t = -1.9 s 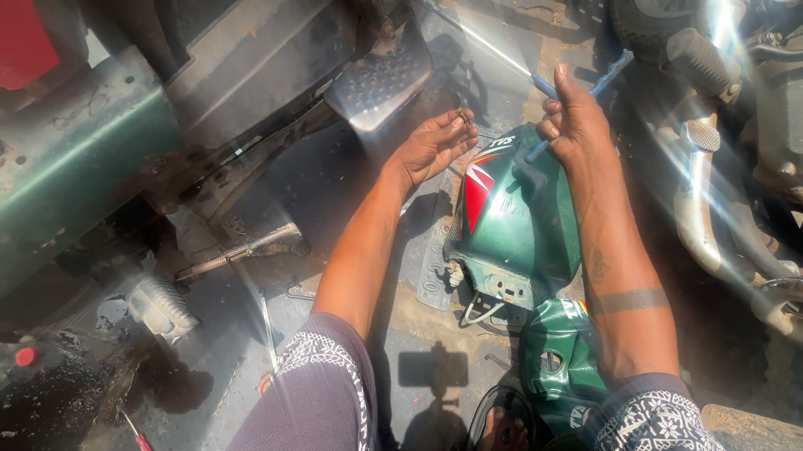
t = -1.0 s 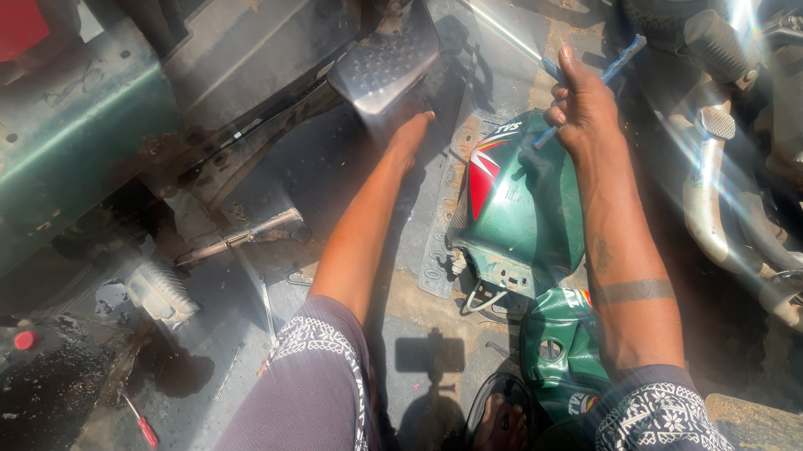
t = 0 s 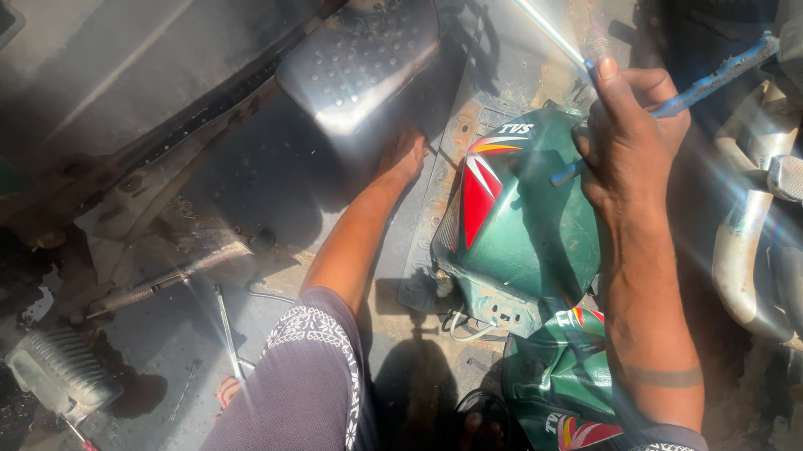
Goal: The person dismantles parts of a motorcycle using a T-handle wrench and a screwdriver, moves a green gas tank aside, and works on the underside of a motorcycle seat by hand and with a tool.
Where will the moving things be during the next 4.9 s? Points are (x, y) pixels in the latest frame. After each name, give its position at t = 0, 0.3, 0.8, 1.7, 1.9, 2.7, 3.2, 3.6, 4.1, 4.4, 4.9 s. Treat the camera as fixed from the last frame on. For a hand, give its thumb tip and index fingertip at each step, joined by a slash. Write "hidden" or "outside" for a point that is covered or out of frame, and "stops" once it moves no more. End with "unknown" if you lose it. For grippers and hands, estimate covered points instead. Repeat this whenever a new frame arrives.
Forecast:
blue T-handle wrench: (580, 63) (574, 64) (572, 57) (563, 70) (546, 58) (560, 66) (553, 73) (554, 57) (549, 58) (553, 62) (551, 66)
left hand: (424, 141)/(416, 137) (429, 121)/(425, 127) (483, 89)/(483, 115) (573, 208)/(539, 159) (560, 78)/(544, 108) (589, 58)/(555, 99) (578, 62)/(572, 74) (572, 35)/(579, 55) (561, 25)/(576, 48) (560, 30)/(573, 43) (551, 16)/(567, 42)
right hand: (608, 65)/(617, 91) (604, 68)/(605, 86) (590, 78)/(602, 91) (616, 111)/(611, 101) (609, 123)/(617, 102) (597, 156)/(628, 129) (623, 158)/(622, 147) (657, 135)/(672, 140) (624, 155)/(636, 153) (612, 167)/(647, 144) (625, 162)/(626, 155)

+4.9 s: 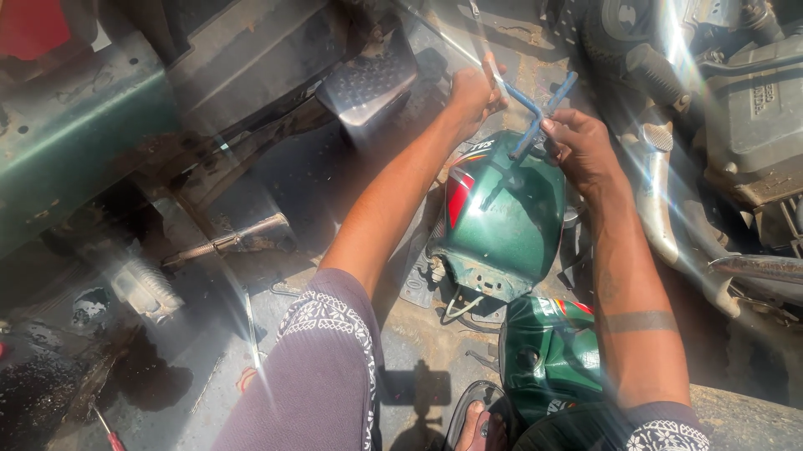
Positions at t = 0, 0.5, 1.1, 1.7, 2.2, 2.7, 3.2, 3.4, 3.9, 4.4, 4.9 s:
left hand: (490, 50)/(505, 68) (487, 41)/(503, 57) (482, 45)/(500, 61) (476, 34)/(494, 52) (471, 31)/(492, 48) (471, 34)/(484, 54) (479, 35)/(491, 52) (479, 33)/(495, 44) (471, 32)/(488, 43) stops
right hand: (545, 123)/(546, 120) (539, 127)/(544, 114) (539, 119)/(547, 104) (550, 119)/(555, 107) (543, 113)/(545, 105) (551, 111)/(544, 103) (554, 121)/(551, 104) (585, 101)/(582, 101) (583, 99)/(576, 100) (572, 100)/(551, 122) (576, 103)/(577, 102)

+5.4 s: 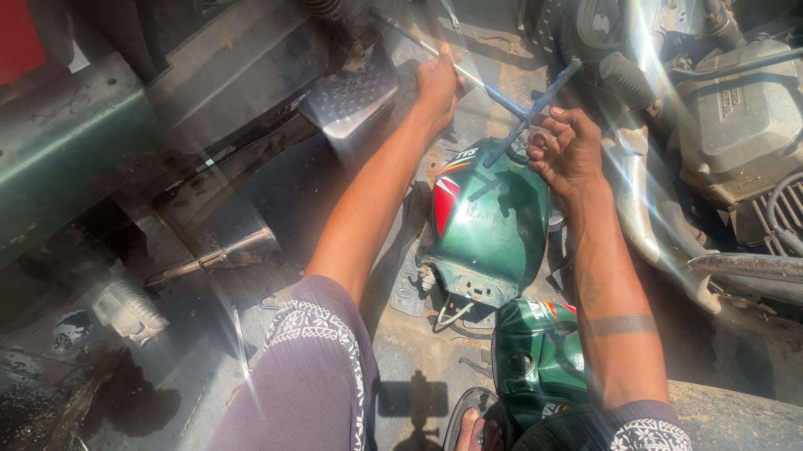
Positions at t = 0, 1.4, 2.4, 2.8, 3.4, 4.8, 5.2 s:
blue T-handle wrench: (472, 78) (435, 103) (462, 163) (477, 106) (405, 165) (359, 245) (351, 239)
left hand: (445, 46)/(463, 58) (430, 80)/(440, 96) (434, 102)/(435, 108) (454, 85)/(452, 89) (407, 125)/(406, 148) (360, 213)/(362, 228) (359, 200)/(358, 222)
right hand: (557, 114)/(537, 122) (433, 30)/(444, 28) (369, 16)/(376, 2) (372, 9)/(375, 10) (408, 30)/(409, 34) (373, 149)/(368, 157) (374, 140)/(369, 148)

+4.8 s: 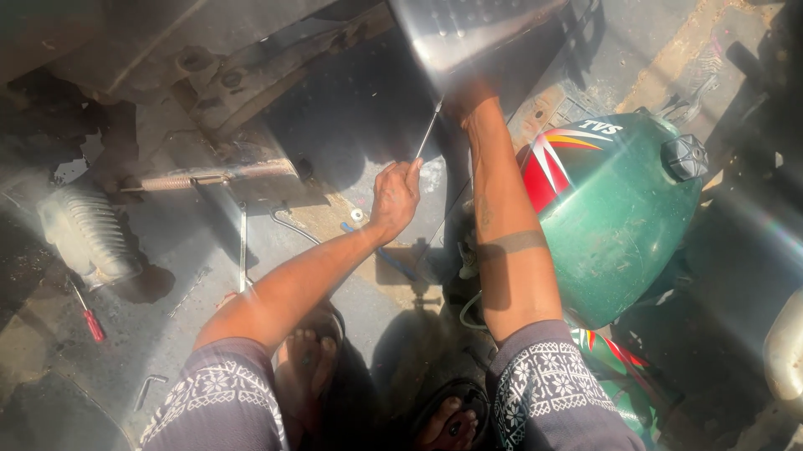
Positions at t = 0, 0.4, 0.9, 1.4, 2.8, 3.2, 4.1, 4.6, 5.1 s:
blue T-handle wrench: (401, 194) (395, 183) (408, 207) (426, 236) (410, 261) stops
grey metal chain cover: (188, 25) (188, 25) (188, 25) (188, 25) (188, 25) (188, 25) (188, 25) (188, 25) outside
left hand: (417, 162)/(413, 179) (422, 144)/(410, 170) (425, 158)/(427, 175) (444, 182)/(442, 192) (89, 190)/(48, 221) (262, 242)/(241, 250) (303, 222)/(271, 192) (168, 105)/(81, 74) (182, 91)/(87, 49)
right hand: (464, 58)/(453, 67) (472, 51)/(461, 60) (458, 48)/(465, 55) (493, 58)/(489, 49) (405, 65)/(402, 73) (355, 173)/(358, 176) (429, 119)/(429, 112) (322, 47)/(343, 46) (305, 32)/(308, 26)

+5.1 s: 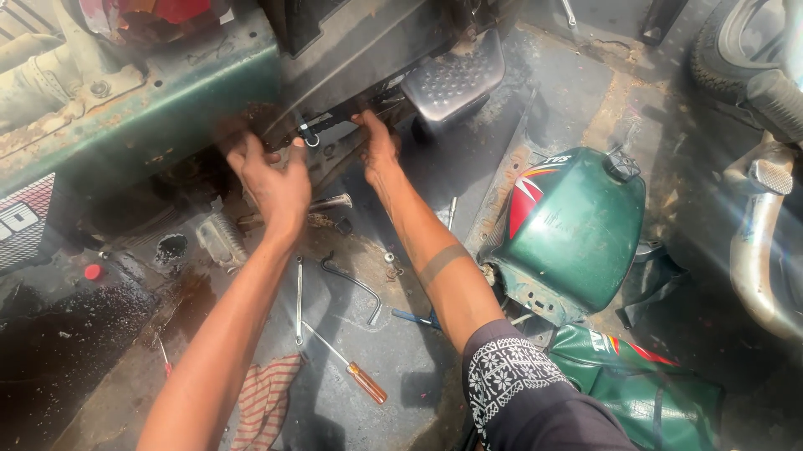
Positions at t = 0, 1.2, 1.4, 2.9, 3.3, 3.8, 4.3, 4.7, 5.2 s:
grey metal chain cover: (364, 56) (359, 38) (363, 21) (479, 2) outside (618, 85) (653, 146) (475, 218) (406, 296)
left hand: (298, 143)/(251, 128) (281, 114)/(283, 117) (283, 102)/(292, 113) (493, 52)/outside (489, 42)/outside (483, 46)/(444, 7) (374, 314)/(363, 287) (185, 436)/(118, 388) outside
right hand: (356, 118)/(355, 120) (366, 87)/(380, 103) (376, 83)/(389, 99) (520, 35)/(503, 41) (590, 19)/(584, 11) (637, 58)/(628, 42) (624, 199)/(601, 217) (545, 306)/(540, 291) (442, 370)/(460, 338)

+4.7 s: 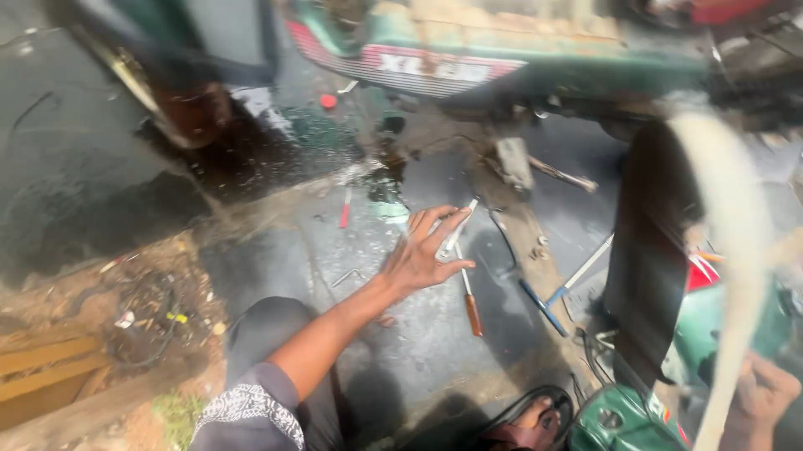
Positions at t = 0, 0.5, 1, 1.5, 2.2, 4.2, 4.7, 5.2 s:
grey metal chain cover: (696, 263) (617, 278) (616, 354) (580, 325) stops
red striped rag: (386, 313) (386, 313) (419, 273) (481, 364) outside hidden (748, 18) hidden
left hand: (468, 268)/(464, 214) (389, 308)/(405, 228) (417, 301)/(417, 278) (468, 357)/(470, 354) (773, 242)/(725, 229) outside outside unknown
right hand: (729, 355)/(721, 343) (633, 344)/(651, 334) (626, 386)/(655, 373) (510, 366)/(505, 341) outside outside outside outside

